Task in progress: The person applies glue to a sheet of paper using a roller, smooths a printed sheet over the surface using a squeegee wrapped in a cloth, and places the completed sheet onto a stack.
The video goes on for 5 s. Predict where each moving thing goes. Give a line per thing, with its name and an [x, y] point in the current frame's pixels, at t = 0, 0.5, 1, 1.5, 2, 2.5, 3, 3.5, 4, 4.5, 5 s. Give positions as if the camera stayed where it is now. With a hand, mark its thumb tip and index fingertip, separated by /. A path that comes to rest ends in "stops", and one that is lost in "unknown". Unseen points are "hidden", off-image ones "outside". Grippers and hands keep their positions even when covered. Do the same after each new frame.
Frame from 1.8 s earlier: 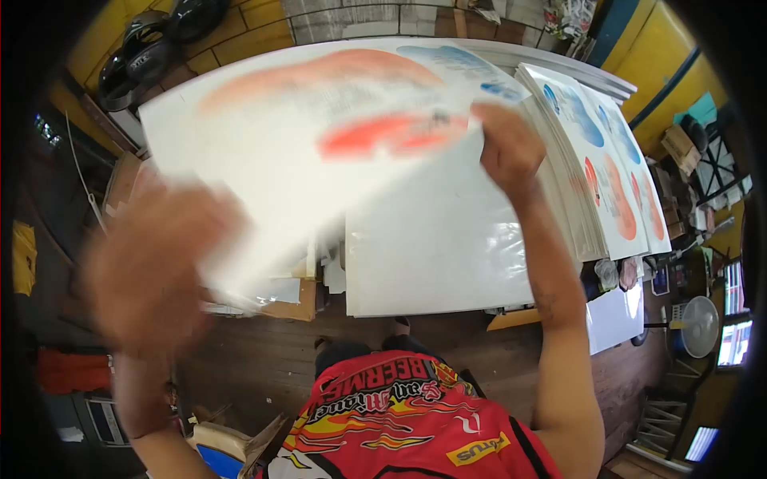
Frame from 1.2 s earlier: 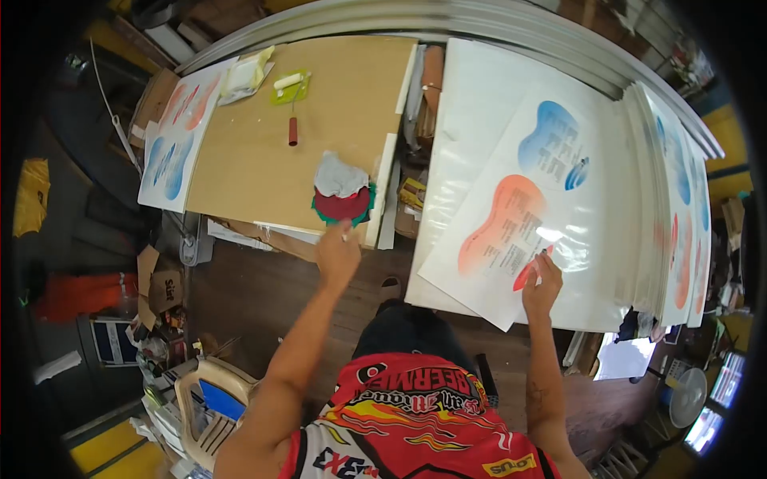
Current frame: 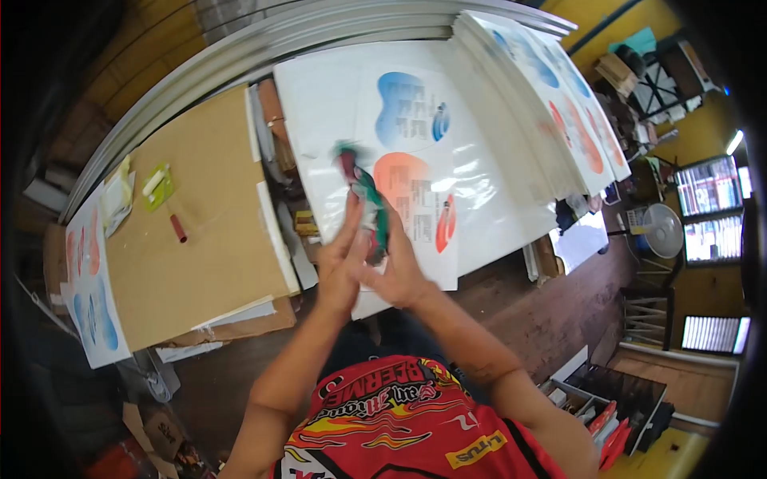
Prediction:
bundle of green, maroon and grey cloths: [366, 204] [454, 178] [429, 182] [429, 177] [428, 152] [427, 132] [372, 80] [375, 130] [427, 110] [370, 133] [399, 236]
left hand: [339, 232]/[341, 214] [448, 204]/[434, 181] [442, 213]/[433, 196] [424, 182]/[415, 183] [444, 206]/[420, 187] [449, 204]/[423, 186] [450, 208]/[423, 191] [450, 210]/[420, 191] [450, 212]/[418, 189] [453, 208]/[418, 184] [414, 264]/[381, 232]
right hand: [374, 236]/[390, 201] [465, 184]/[458, 164] [446, 198]/[434, 172] [444, 189]/[437, 168] [443, 161]/[426, 149] [443, 138]/[425, 120] [380, 95]/[369, 82] [392, 126]/[379, 115] [436, 118]/[424, 101] [391, 145]/[376, 130] [411, 263]/[398, 237]

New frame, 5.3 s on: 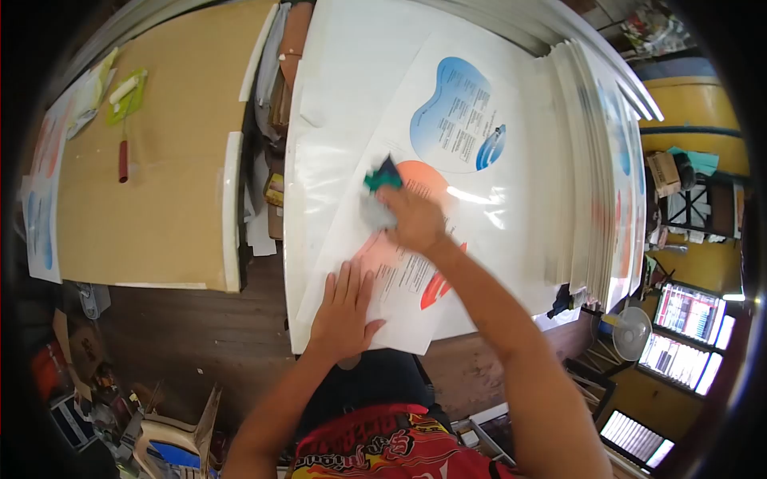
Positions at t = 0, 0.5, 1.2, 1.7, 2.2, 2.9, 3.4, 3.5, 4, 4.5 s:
bundle of green, maroon and grey cloths: [382, 192] [442, 28] [449, 194] [508, 72] [494, 107] [391, 115] [331, 254] [329, 284] [418, 308] [486, 188]
left hand: [383, 322]/[365, 274] [380, 318]/[358, 280] [384, 328]/[349, 271] [384, 325]/[347, 271] [381, 329]/[344, 273] [386, 334]/[350, 275] [377, 346]/[315, 276] [364, 343]/[300, 274] [363, 287]/[350, 243] [502, 169]/[500, 132]
right hand: [386, 227]/[384, 196] [441, 34]/[449, 25] [449, 228]/[446, 197] [500, 83]/[509, 76] [494, 131]/[498, 113] [404, 139]/[402, 131] [345, 270]/[333, 247] [336, 313]/[325, 293] [414, 324]/[420, 301] [488, 185]/[492, 174]

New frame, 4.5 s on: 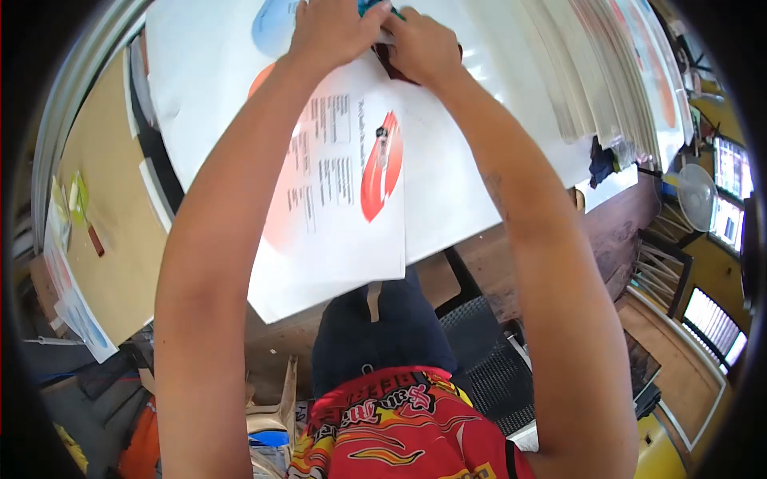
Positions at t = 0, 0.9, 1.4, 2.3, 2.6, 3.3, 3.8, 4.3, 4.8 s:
white sheet printed with blue and orange shapes: [342, 102] [342, 102] [342, 102] [301, 82] [295, 100] hidden [289, 110] [294, 131] [294, 131]
bundle of green, maroon and grey cloths: [389, 42] [352, 266] [344, 279] [465, 360] [479, 358] [531, 306] [515, 235] [272, 142] outside
left hand: [378, 8]/outside [374, 16]/outside [342, 135]/[341, 82] [349, 313]/[372, 277] [308, 301]/[324, 282] unknown
right hand: [389, 38]/[385, 23] [364, 286]/[350, 271] [364, 298]/[345, 283] [458, 370]/[468, 359] [472, 369]/[485, 359] [520, 316]/[537, 301] [507, 262]/[520, 226] [287, 189]/[272, 154] outside

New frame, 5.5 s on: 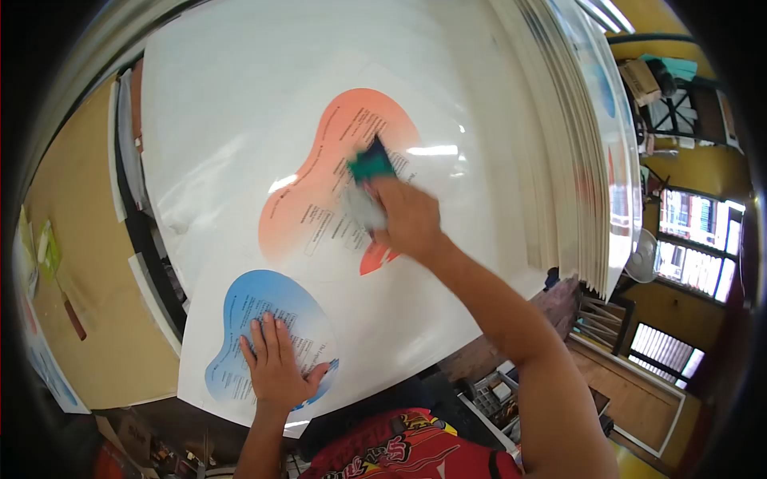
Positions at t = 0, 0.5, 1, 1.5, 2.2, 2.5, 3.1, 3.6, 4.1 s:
white sheet printed with blue and orange shapes: [318, 263] [318, 263] [318, 263] [301, 261] [339, 258] stops
bundle of green, maroon and grey cloths: [367, 182] [438, 156] [431, 129] [465, 269] [314, 368] [308, 96] [318, 78] [347, 372] [338, 398]
left hand: [325, 365]/[275, 324] [321, 363]/[273, 323] [323, 362]/[275, 322] [206, 337]/[187, 328] [295, 376]/[266, 348] [296, 375]/[269, 343] [295, 371]/[266, 341] [297, 378]/[267, 350] [321, 417]/[301, 387]
right hand: [376, 195]/[379, 166] [437, 170]/[446, 144] [433, 161]/[437, 135] [504, 244]/[483, 215] [320, 371]/[305, 361] [306, 116]/[312, 95] [312, 100]/[324, 79] [359, 344]/[357, 320] [338, 408]/[343, 401]

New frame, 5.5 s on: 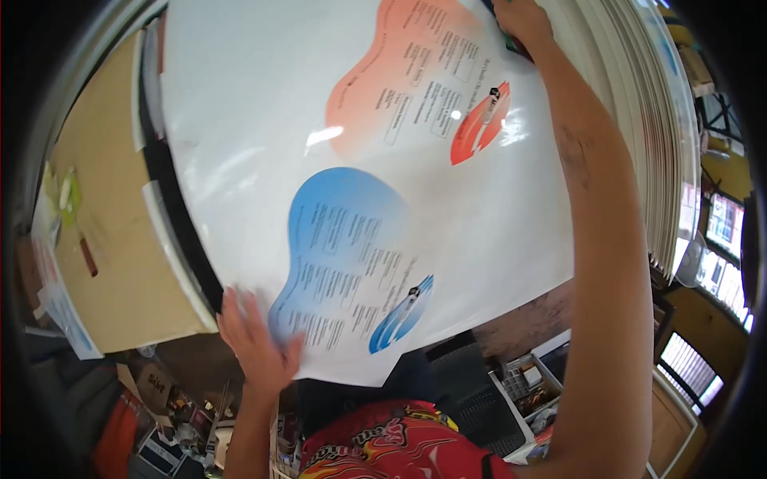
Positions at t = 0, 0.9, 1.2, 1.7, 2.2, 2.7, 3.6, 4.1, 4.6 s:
bundle of green, maroon and grey cloths: [508, 30] [360, 328] [267, 293] [380, 283] [273, 283] [285, 94] [369, 20] outside [334, 326]
left hand: [299, 333]/[258, 297] [247, 243]/[201, 196] [243, 242]/[207, 195] [235, 247]/[205, 209] [262, 304]/[220, 263] [267, 306]/[234, 258] [266, 301]/[233, 260] [279, 307]/[231, 257] [272, 299]/[228, 253]
right hand: [495, 1]/[509, 5] [359, 359]/[355, 354] [249, 319]/[240, 314] [378, 305]/[381, 298] [257, 302]/[259, 299] [265, 121]/[279, 112] [379, 29]/[386, 29] outside [344, 343]/[341, 340]

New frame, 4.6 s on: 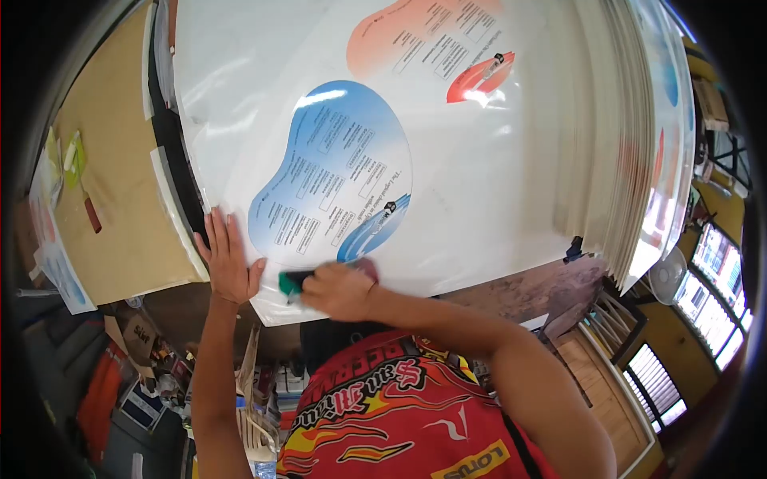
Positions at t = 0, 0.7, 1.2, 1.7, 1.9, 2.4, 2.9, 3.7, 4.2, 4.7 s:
white sheet printed with blue and orange shapes: [378, 102] [385, 116] outside hidden [728, 216] [655, 115] [662, 122] [665, 123] [722, 193] hidden
bundle of green, maroon and grey cloths: [312, 283] [547, 161] [547, 161] [547, 161] [547, 161] [547, 161] [547, 161] [547, 161] [547, 161] [504, 169]
left hand: [262, 256]/[228, 215] [218, 253]/[194, 246] unknown
right hand: [319, 298]/[317, 294] [435, 234]/[456, 211] unknown

